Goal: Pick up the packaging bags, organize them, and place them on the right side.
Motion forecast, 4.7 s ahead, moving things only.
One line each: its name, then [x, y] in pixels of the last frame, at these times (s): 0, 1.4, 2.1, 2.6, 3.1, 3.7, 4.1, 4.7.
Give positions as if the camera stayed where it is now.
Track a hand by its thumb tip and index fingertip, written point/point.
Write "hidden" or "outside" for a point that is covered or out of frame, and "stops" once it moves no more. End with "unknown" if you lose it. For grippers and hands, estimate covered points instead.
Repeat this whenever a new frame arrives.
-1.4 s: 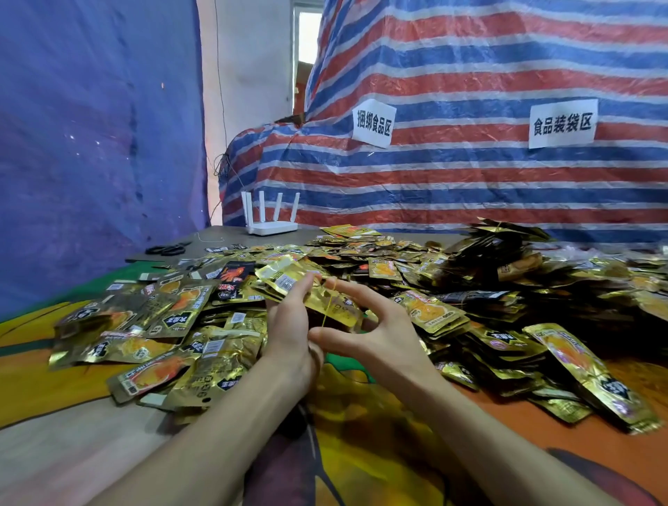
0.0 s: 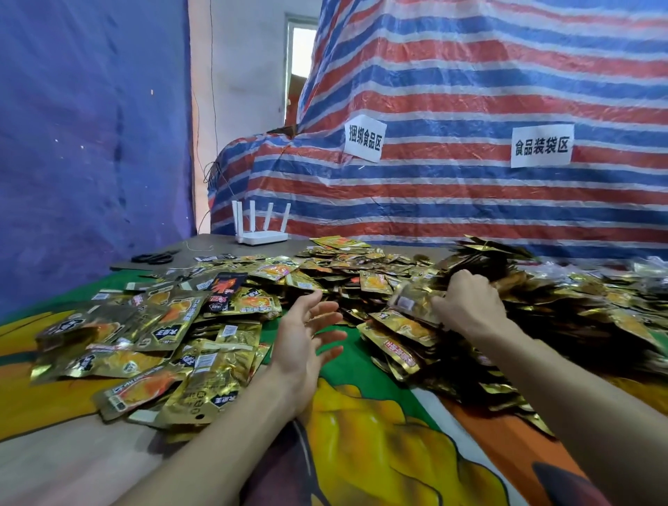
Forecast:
bundle of gold snack packets: hidden hidden [293, 263] [312, 284] [338, 319] [341, 313] [345, 322] [353, 314]
left hand: [320, 294]/[340, 307] [237, 307]/[232, 286] [223, 256]/[226, 244] [272, 268]/[262, 245] [322, 348]/[318, 282] [335, 335]/[317, 307] [340, 346]/[296, 278] [362, 335]/[353, 311]
right hand: [441, 298]/[451, 302] [302, 304]/[306, 264] [311, 277]/[311, 281] [340, 297]/[352, 283] [353, 339]/[353, 308] [368, 313]/[361, 306] [382, 277]/[352, 291] [384, 269]/[348, 290]

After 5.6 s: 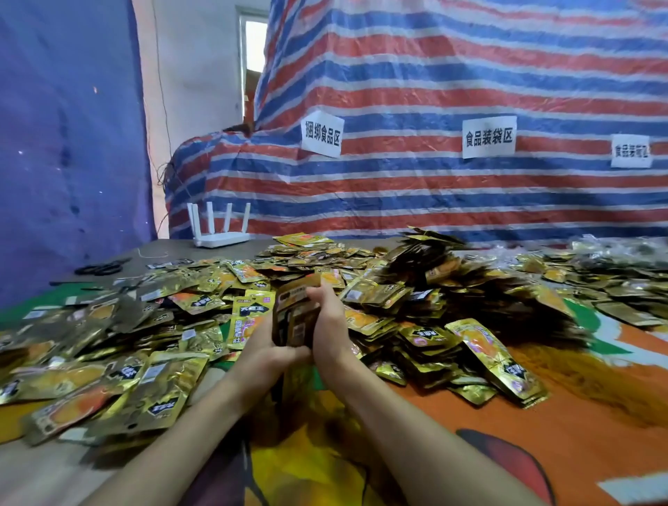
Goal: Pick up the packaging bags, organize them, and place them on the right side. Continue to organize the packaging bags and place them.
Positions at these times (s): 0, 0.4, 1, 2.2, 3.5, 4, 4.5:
bundle of gold snack packets: [295, 326] [288, 331] [295, 338] [280, 340] [257, 337] [240, 314] [260, 314]
thin yellow rubber band: hidden hidden hidden [301, 313] [349, 294] [268, 331] [265, 314]
left hand: [314, 356]/[321, 330] [307, 345]/[311, 333] [318, 342]/[318, 333] [298, 341]/[307, 323] [271, 326]/[278, 309] [257, 299]/[257, 302] [265, 297]/[288, 290]
right hand: [306, 289]/[293, 292] [325, 286]/[329, 282] [612, 362]/[607, 362] [303, 317]/[305, 312] [364, 296]/[351, 283] [253, 365]/[266, 300] [293, 327]/[268, 297]

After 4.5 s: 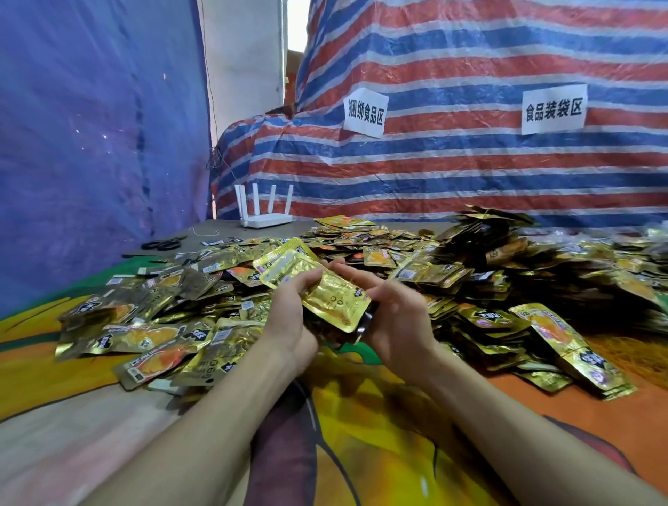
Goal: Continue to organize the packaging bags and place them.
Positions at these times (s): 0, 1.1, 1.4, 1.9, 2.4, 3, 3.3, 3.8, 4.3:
bundle of gold snack packets: [316, 289] [316, 287] [344, 285] [429, 253] [440, 255] stops
bundle of gold snack packets: hidden hidden hidden hidden hidden [304, 297] [309, 298] [347, 280] [350, 285]
left hand: [324, 271]/[347, 265] [327, 273]/[347, 272] [355, 267]/[363, 281] [349, 284]/[364, 301] [315, 246]/[317, 235] [244, 290]/[242, 239] [253, 275]/[271, 257] [267, 213]/[270, 201] [326, 296]/[322, 248]
right hand: [356, 300]/[329, 270] [323, 307]/[336, 295] [348, 300]/[358, 282] [445, 274]/[440, 253] [345, 266]/[353, 250] [284, 295]/[321, 288] [290, 294]/[310, 292] [346, 277]/[359, 257] [373, 275]/[364, 252]

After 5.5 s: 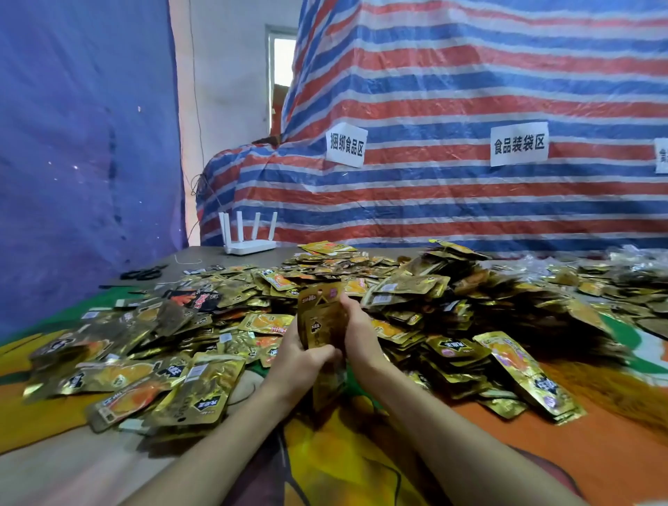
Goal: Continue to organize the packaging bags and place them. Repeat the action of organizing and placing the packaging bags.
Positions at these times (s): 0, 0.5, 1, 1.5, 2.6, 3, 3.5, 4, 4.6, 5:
bundle of gold snack packets: [323, 336] [335, 341] [339, 345] [341, 346] [295, 341] [293, 339] [300, 342] [287, 338] [279, 316] [289, 325]
thin yellow rubber band: hidden hidden hidden [613, 362] [324, 326] [323, 323] [339, 299] [328, 312] [286, 321] [295, 319]
left hand: [332, 360]/[329, 337] [360, 367]/[351, 352] [363, 370]/[362, 348] [364, 368]/[365, 343] [314, 332]/[329, 323] [310, 328]/[321, 312] [320, 334]/[330, 316] [306, 331]/[316, 323] [292, 303]/[309, 298] [299, 309]/[320, 300]
right hand: [339, 294]/[314, 307] [489, 320]/[485, 314] [640, 385]/[638, 383] [624, 358]/[626, 353] [327, 311]/[337, 306] [327, 320]/[324, 327] [348, 300]/[336, 282] [331, 320]/[334, 294] [278, 346]/[295, 298] [308, 311]/[319, 312]

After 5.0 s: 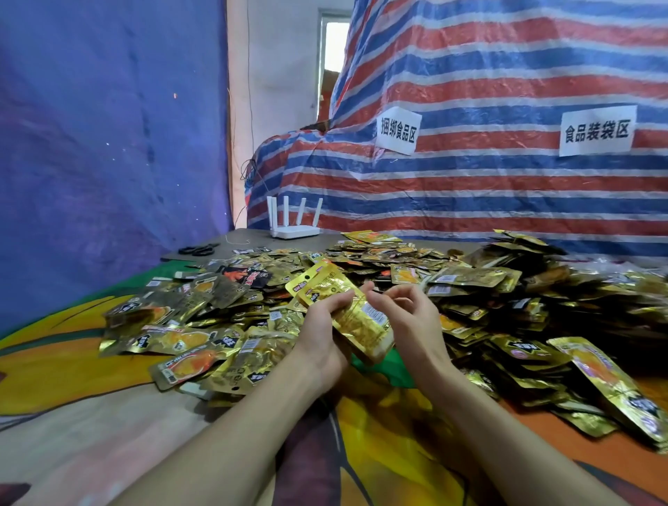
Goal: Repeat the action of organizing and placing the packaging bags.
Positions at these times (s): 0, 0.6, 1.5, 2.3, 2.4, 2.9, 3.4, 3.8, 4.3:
bundle of gold snack packets: [342, 308] [447, 222] hidden hidden hidden hidden hidden hidden hidden
bundle of gold snack packets: hidden hidden hidden hidden hidden [288, 261] [364, 300] [368, 305] [406, 304]
left hand: [355, 292]/[376, 285] [402, 304]/[417, 316] [373, 270]/[375, 265] [230, 292]/[237, 289] [233, 282]/[237, 282] [259, 232]/[264, 242] [359, 275]/[352, 251] [347, 257]/[335, 252] [362, 297]/[368, 320]
right hand: [365, 295]/[375, 297] [457, 238]/[455, 212] [365, 264]/[381, 247] [301, 304]/[316, 308] [303, 298]/[310, 306] [325, 265]/[312, 268] [383, 280]/[382, 279] [380, 313]/[390, 291] [411, 293]/[416, 280]

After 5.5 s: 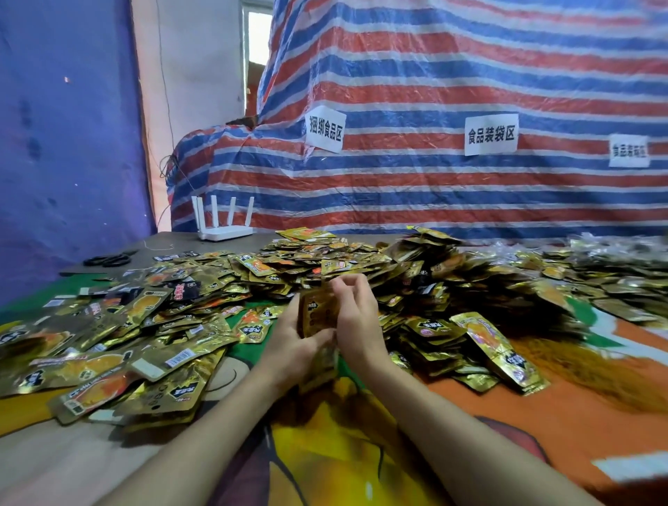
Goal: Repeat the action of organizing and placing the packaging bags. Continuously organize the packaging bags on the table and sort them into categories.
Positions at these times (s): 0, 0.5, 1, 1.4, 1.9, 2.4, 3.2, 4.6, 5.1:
bundle of gold snack packets: [318, 334] [350, 337] [328, 323] [328, 323] [309, 329] [292, 325] [288, 324] [272, 299] [278, 310]
thin yellow rubber band: hidden hidden hidden [553, 343] [482, 298] [307, 304] [348, 283] [281, 304] [288, 298]
left hand: [338, 328]/[330, 305] [350, 357]/[372, 322] [336, 351]/[345, 331] [336, 349]/[341, 334] [328, 342]/[336, 316] [307, 335]/[314, 319] [301, 323]/[314, 294] [288, 291]/[303, 275] [285, 299]/[299, 290]
right hand: [332, 279]/[328, 286] [545, 327]/[543, 323] [592, 344]/[589, 342] [569, 338]/[575, 337] [484, 288]/[485, 284] [316, 300]/[317, 292] [363, 284]/[347, 272] [271, 348]/[291, 294] [329, 289]/[303, 277]

